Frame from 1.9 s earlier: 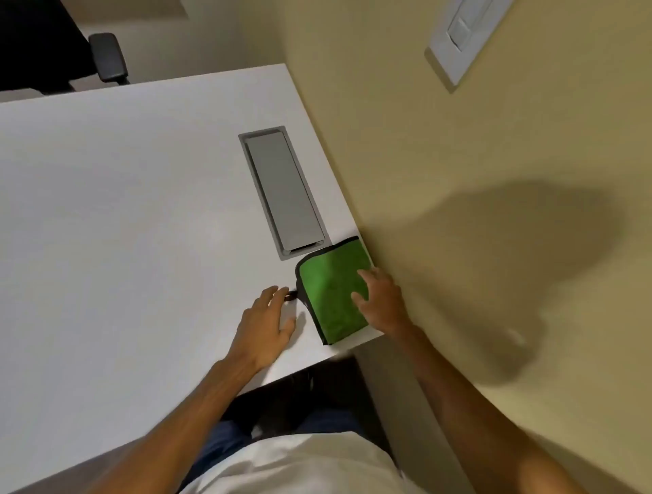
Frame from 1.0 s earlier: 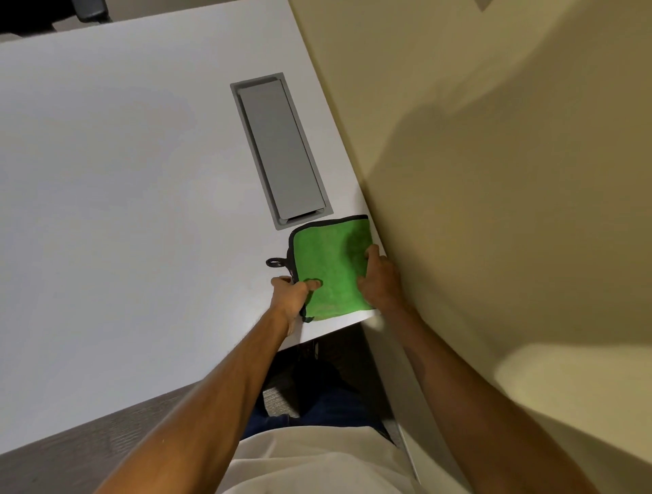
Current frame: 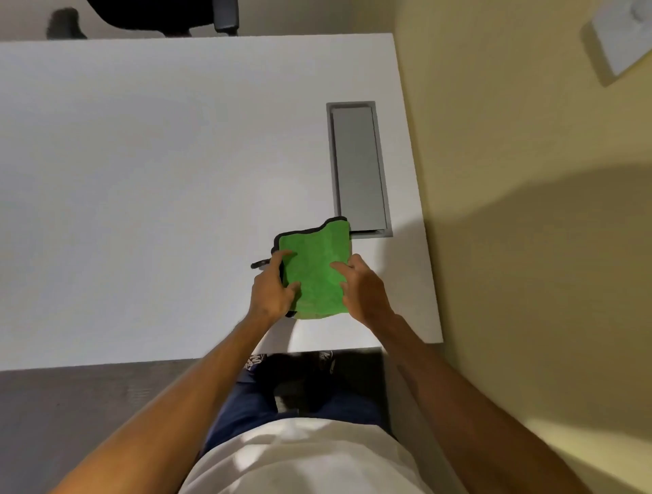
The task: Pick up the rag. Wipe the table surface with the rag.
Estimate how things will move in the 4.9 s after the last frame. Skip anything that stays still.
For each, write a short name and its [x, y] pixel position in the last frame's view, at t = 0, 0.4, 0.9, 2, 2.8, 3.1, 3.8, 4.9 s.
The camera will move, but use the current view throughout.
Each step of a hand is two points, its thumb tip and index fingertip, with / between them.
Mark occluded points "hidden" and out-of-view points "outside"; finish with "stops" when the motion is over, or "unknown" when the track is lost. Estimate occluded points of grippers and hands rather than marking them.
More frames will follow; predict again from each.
green rag with black trim: [315, 270] [227, 270] [90, 300] outside outside outside outside outside
left hand: [297, 286]/[291, 254] [206, 294]/[203, 275] [53, 333]/[50, 312] outside [3, 345]/outside [7, 335]/outside [13, 321]/outside outside
right hand: [352, 290]/[338, 267] [275, 282]/[256, 266] [133, 302]/[121, 286] outside [32, 278]/[35, 255] [29, 278]/[36, 254] [34, 276]/[37, 253] [36, 276]/[39, 253]

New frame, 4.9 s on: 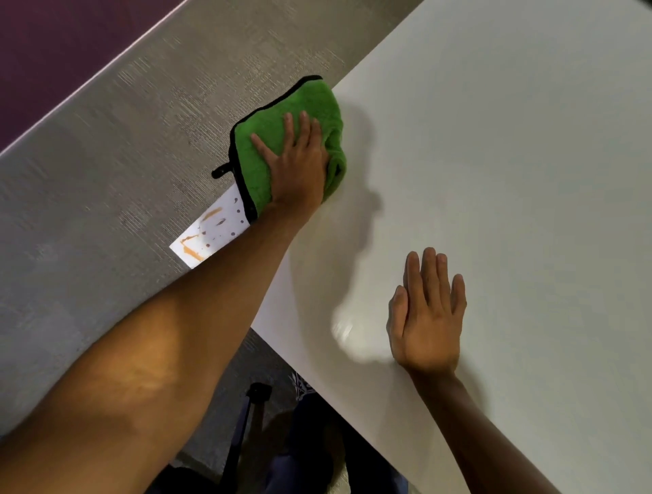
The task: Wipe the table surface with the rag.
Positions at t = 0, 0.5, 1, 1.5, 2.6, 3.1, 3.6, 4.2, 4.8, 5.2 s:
green rag with black trim: [288, 148] [271, 159] [269, 210] [276, 213] [264, 261] [290, 144] [274, 163] [254, 233] [287, 143] [250, 187]
left hand: [322, 150]/[309, 129] [268, 123]/[260, 131] [297, 227]/[295, 205] [321, 222]/[317, 186] [304, 278]/[301, 244] [330, 140]/[321, 116] [298, 163]/[297, 136] [289, 245]/[291, 218] [307, 152]/[307, 132] [274, 194]/[275, 168]
right hand: [409, 290]/[424, 257] [406, 290]/[419, 256] [386, 241]/[405, 207] [386, 241]/[406, 206] [385, 239]/[404, 204] [384, 239]/[402, 205] [384, 240]/[401, 205] [389, 240]/[409, 210] [387, 238]/[405, 207] [385, 239]/[406, 205]

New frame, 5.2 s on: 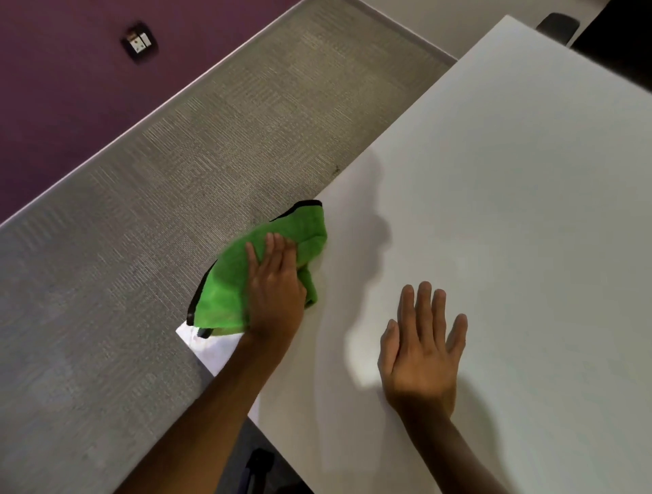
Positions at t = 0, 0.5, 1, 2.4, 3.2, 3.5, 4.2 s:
green rag with black trim: [261, 270] [313, 209] [217, 329] [220, 325] [223, 318] [255, 349] [296, 269]
left hand: [285, 278]/[286, 249] [333, 215]/[327, 206] [238, 348]/[241, 308] [256, 338]/[228, 313] [249, 302]/[222, 278] [301, 359]/[272, 323] [336, 279]/[317, 245]

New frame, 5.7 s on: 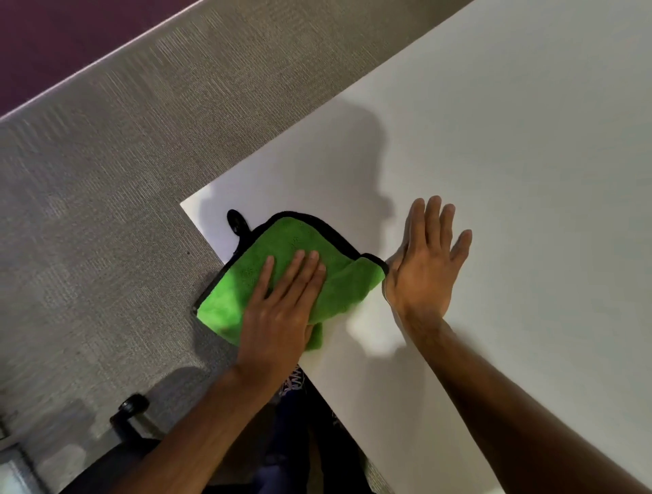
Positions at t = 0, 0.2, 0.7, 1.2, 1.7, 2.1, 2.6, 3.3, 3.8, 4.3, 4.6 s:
green rag with black trim: [288, 280] [255, 216] [276, 214] [273, 215] [102, 238] [150, 298] [258, 332] [196, 241] [267, 331] [185, 230] [215, 268]
left hand: [306, 315]/[316, 265] [285, 226]/[284, 181] [307, 256]/[308, 202] [295, 259]/[299, 206] [96, 237]/[96, 234] [155, 296]/[156, 292] [270, 333]/[258, 321] [185, 221]/[194, 224] [278, 330]/[263, 316] [184, 214]/[172, 215] [227, 261]/[206, 253]
right hand: [409, 248]/[427, 204] [409, 247]/[427, 204] [409, 246]/[428, 205] [411, 239]/[425, 204] [338, 216]/[338, 185] [259, 203]/[255, 173] [266, 200]/[258, 171] stops

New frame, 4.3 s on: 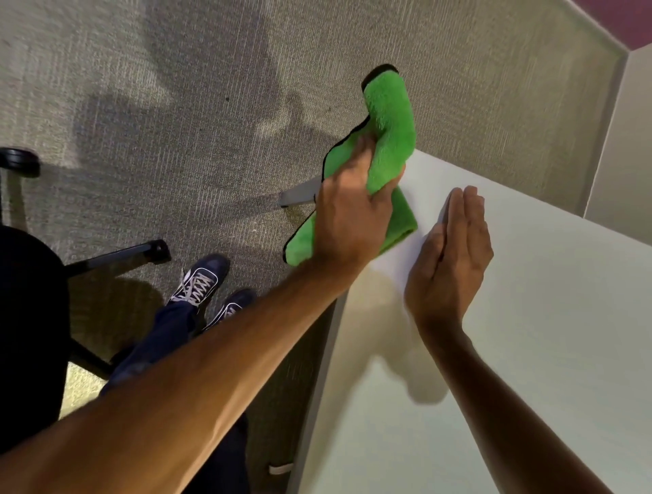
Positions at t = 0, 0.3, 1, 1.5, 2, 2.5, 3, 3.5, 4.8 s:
green rag with black trim: [367, 168] [353, 232] [384, 154] [335, 319] [389, 149] [396, 153] [406, 145] [420, 137] [401, 80]
left hand: [395, 164]/[369, 137] [375, 243]/[357, 208] [404, 143]/[393, 119] [349, 338]/[342, 291] [404, 150]/[397, 110] [406, 161]/[393, 108] [419, 161]/[393, 119] [436, 138]/[418, 130] [421, 69]/[390, 91]
right hand: [449, 230]/[468, 199] [449, 230]/[468, 198] [448, 230]/[470, 198] [448, 229]/[469, 198] [451, 230]/[469, 197] [435, 228]/[468, 195] [447, 227]/[466, 198] [457, 219]/[482, 205] [466, 213]/[494, 224]

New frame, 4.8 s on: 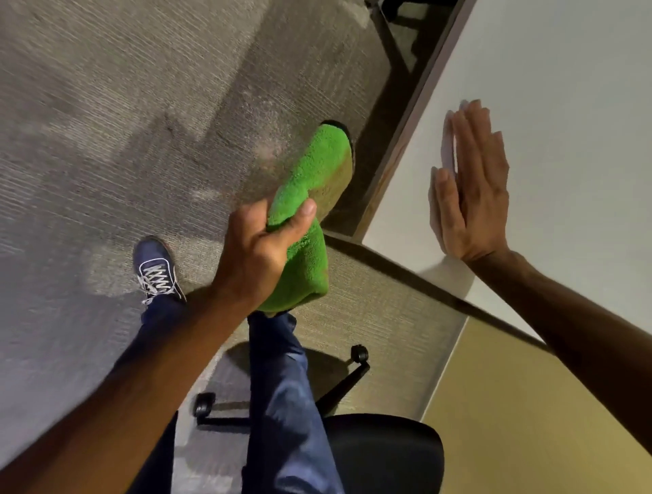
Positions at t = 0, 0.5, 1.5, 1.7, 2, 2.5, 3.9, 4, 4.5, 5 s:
green rag with black trim: [308, 216] [345, 241] [369, 200] [387, 171] [438, 69] [407, 121] [451, 50] [436, 88] [370, 208] [466, 29]
left hand: [310, 199]/[308, 221] [372, 233]/[349, 226] [416, 199]/[387, 168] [423, 172]/[400, 122] [474, 52]/[460, 25] [436, 122]/[427, 95] [481, 35]/[461, 36] [462, 76]/[442, 67] [393, 221]/[366, 193] [498, 3]/[471, 20]

